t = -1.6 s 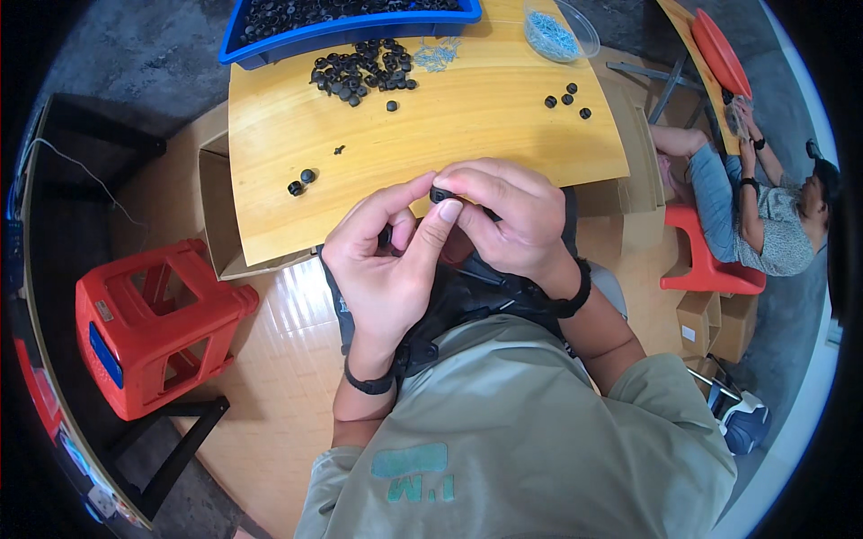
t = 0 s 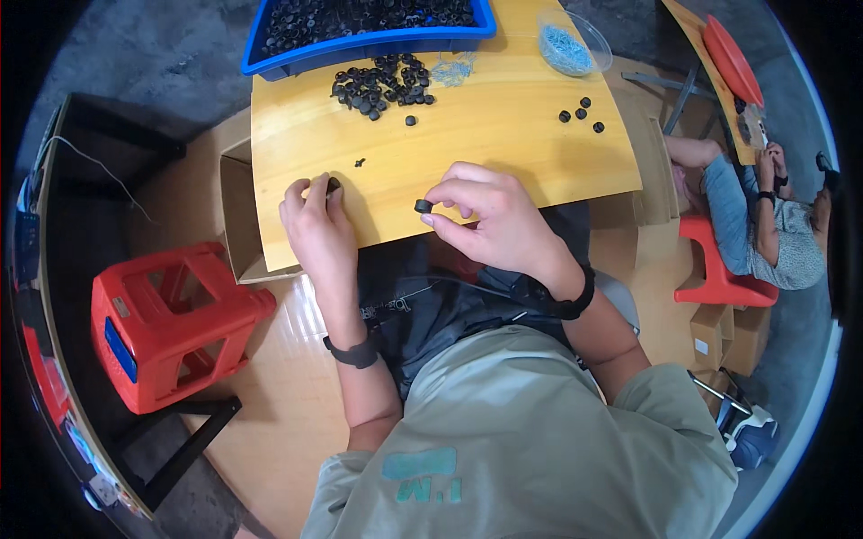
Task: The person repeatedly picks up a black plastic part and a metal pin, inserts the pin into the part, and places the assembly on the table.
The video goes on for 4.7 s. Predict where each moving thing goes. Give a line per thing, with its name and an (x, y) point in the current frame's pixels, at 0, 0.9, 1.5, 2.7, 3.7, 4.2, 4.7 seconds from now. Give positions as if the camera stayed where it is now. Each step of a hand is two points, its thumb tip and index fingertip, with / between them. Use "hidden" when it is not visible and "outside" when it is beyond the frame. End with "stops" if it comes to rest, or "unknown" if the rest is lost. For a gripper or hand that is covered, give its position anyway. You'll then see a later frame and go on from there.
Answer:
black plastic wheel part: (423, 206) (419, 174) (388, 178) (372, 168) stops
left hand: (334, 193)/(324, 176) (424, 181)/(416, 160) (383, 175)/(388, 153) (362, 175)/(369, 160) (357, 169)/(373, 155) stops
right hand: (435, 214)/(439, 200) (434, 191)/(435, 178) (411, 130)/(411, 115) (483, 55)/(486, 53) (482, 54)/(487, 49) (473, 56)/(488, 57) (479, 65)/(476, 58)

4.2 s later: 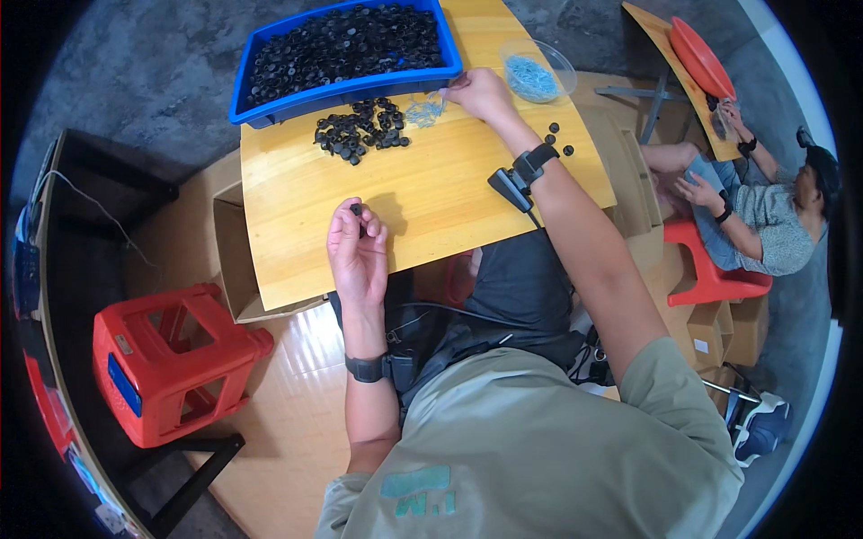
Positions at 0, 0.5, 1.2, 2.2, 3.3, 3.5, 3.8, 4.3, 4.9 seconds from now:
black plastic wheel part: (356, 209) (355, 210) (363, 211) hidden (391, 224) (387, 218) (401, 219) (411, 224) (385, 213)
small metal pin: hidden (438, 94) hidden (405, 196) (413, 207) (412, 212) (410, 213) (412, 220) (385, 212)
left hand: (340, 214)/(356, 201) (339, 216)/(356, 201) (349, 211)/(362, 198) (391, 196)/(406, 208) (370, 206)/(389, 193) (367, 211)/(391, 198) (380, 210)/(403, 204) (392, 210)/(409, 212) (366, 209)/(389, 203)
right hand: (443, 94)/(458, 94) (449, 103)/(447, 96) (461, 109)/(461, 107) (418, 198)/(413, 189) (425, 210)/(423, 205) (427, 215)/(423, 209) (427, 217)/(417, 206) (425, 222)/(422, 209) (400, 243)/(398, 232)

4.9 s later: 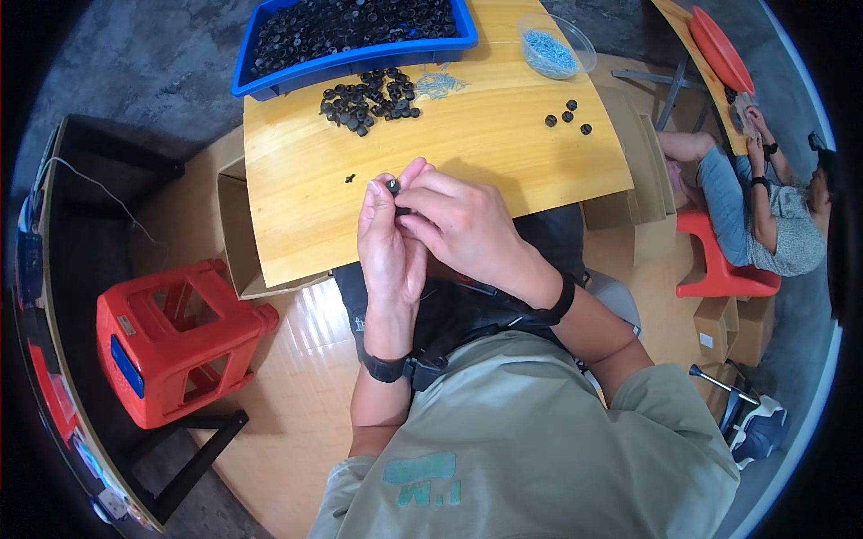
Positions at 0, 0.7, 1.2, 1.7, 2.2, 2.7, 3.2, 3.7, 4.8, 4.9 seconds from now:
black plastic wheel part: (394, 186) (406, 185) (417, 181) (407, 183) (415, 191) (421, 191) (421, 192) (431, 197) (437, 203) (439, 198)
black plastic cap: hidden (423, 190) (436, 184) (428, 179) (442, 179) (434, 186) (433, 187) (438, 193) hidden hidden
small metal pin: (394, 185) hidden hidden (411, 182) (422, 189) hidden hidden hidden hidden hidden
left hand: (374, 181)/(398, 175) (386, 182)/(406, 168) (405, 195)/(408, 172) (398, 193)/(398, 171) (409, 206)/(401, 178) (415, 207)/(405, 179) (418, 208)/(407, 181) (432, 212)/(415, 186) (431, 219)/(421, 194) (432, 217)/(423, 196)
right hand: (409, 217)/(408, 206) (420, 195)/(412, 174) (433, 193)/(432, 175) (440, 192)/(435, 174) (452, 191)/(439, 162) (445, 201)/(435, 171) (442, 201)/(434, 172) (449, 206)/(436, 177) (443, 216)/(439, 185) (442, 213)/(439, 184)

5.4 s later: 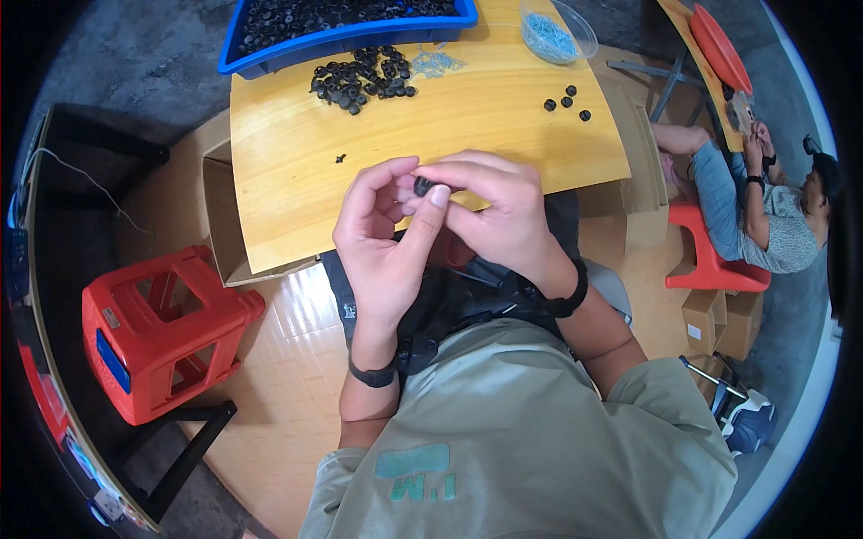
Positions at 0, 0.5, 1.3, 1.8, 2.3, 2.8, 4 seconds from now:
black plastic wheel part: (423, 186) (422, 187) (429, 190) (221, 209) hidden hidden hidden
left hand: (432, 191)/(419, 164) (411, 183)/(408, 160) (413, 183)/(413, 160) (217, 217)/(228, 199) (318, 171)/(333, 159) (363, 156)/(380, 151) (416, 147)/(413, 130)
right hand: (432, 194)/(429, 167) (421, 202)/(422, 175) (420, 205)/(424, 180) (426, 203)/(432, 193) (470, 71)/(470, 70) (457, 59)/(464, 59) (431, 142)/(432, 139)

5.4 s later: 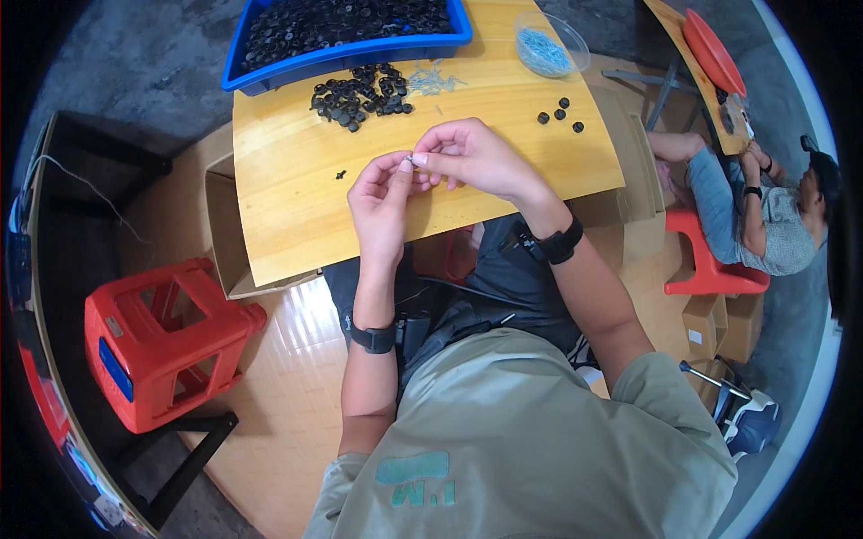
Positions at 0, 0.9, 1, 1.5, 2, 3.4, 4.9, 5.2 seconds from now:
small metal pin: (410, 159) (407, 158) (407, 158) (407, 156) hidden (381, 161) (425, 172) (432, 170)
round black plastic part: hidden hidden hidden hidden hidden (403, 135) (404, 185) (404, 185)
left hand: (407, 162)/(411, 156) (404, 161)/(410, 161) (405, 161)/(408, 162) (404, 161)/(411, 162) (394, 124)/(406, 128) (380, 165)/(381, 159) (391, 184)/(400, 172) (385, 182)/(399, 170)
right hand: (420, 160)/(418, 162) (418, 157)/(419, 150) (417, 158)/(417, 153) (418, 157)/(417, 154) (445, 129)/(448, 127) (409, 143)/(408, 129) (432, 167)/(427, 162) (438, 167)/(432, 167)

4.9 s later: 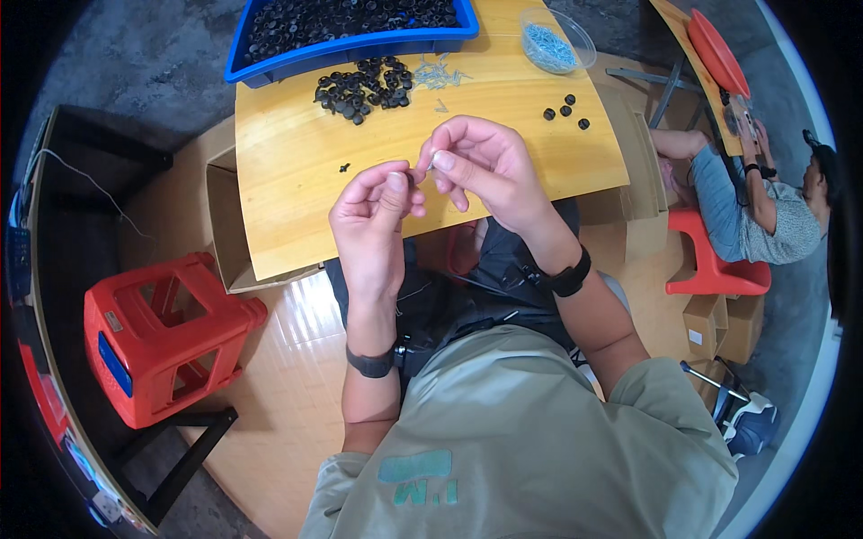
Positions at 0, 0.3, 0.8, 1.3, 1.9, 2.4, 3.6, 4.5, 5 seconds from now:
small metal pin: (430, 164) (437, 162) (423, 167) (429, 174) (377, 163) hidden (376, 162) (408, 174) (411, 171)
round black plastic part: (409, 178) (409, 178) (410, 171) (426, 183) (375, 164) hidden (374, 163) (405, 174) (408, 171)
black plastic cap: hidden hidden hidden hidden hidden hidden (362, 86) (416, 166) (435, 160)
small black plastic piece: hidden hidden hidden hidden hidden (385, 102) (389, 119) stops
left hand: (396, 176)/(404, 165) (389, 174)/(403, 163) (403, 184)/(401, 156) (424, 189)/(417, 163) (370, 175)/(368, 155) unknown
right hand: (438, 159)/(432, 154) (443, 159)/(438, 160) (439, 169)/(429, 160) (446, 181)/(443, 165) (411, 97)/(411, 85) (394, 107)/(395, 94) (364, 92)/(364, 81) (426, 169)/(402, 155) (439, 175)/(433, 150)

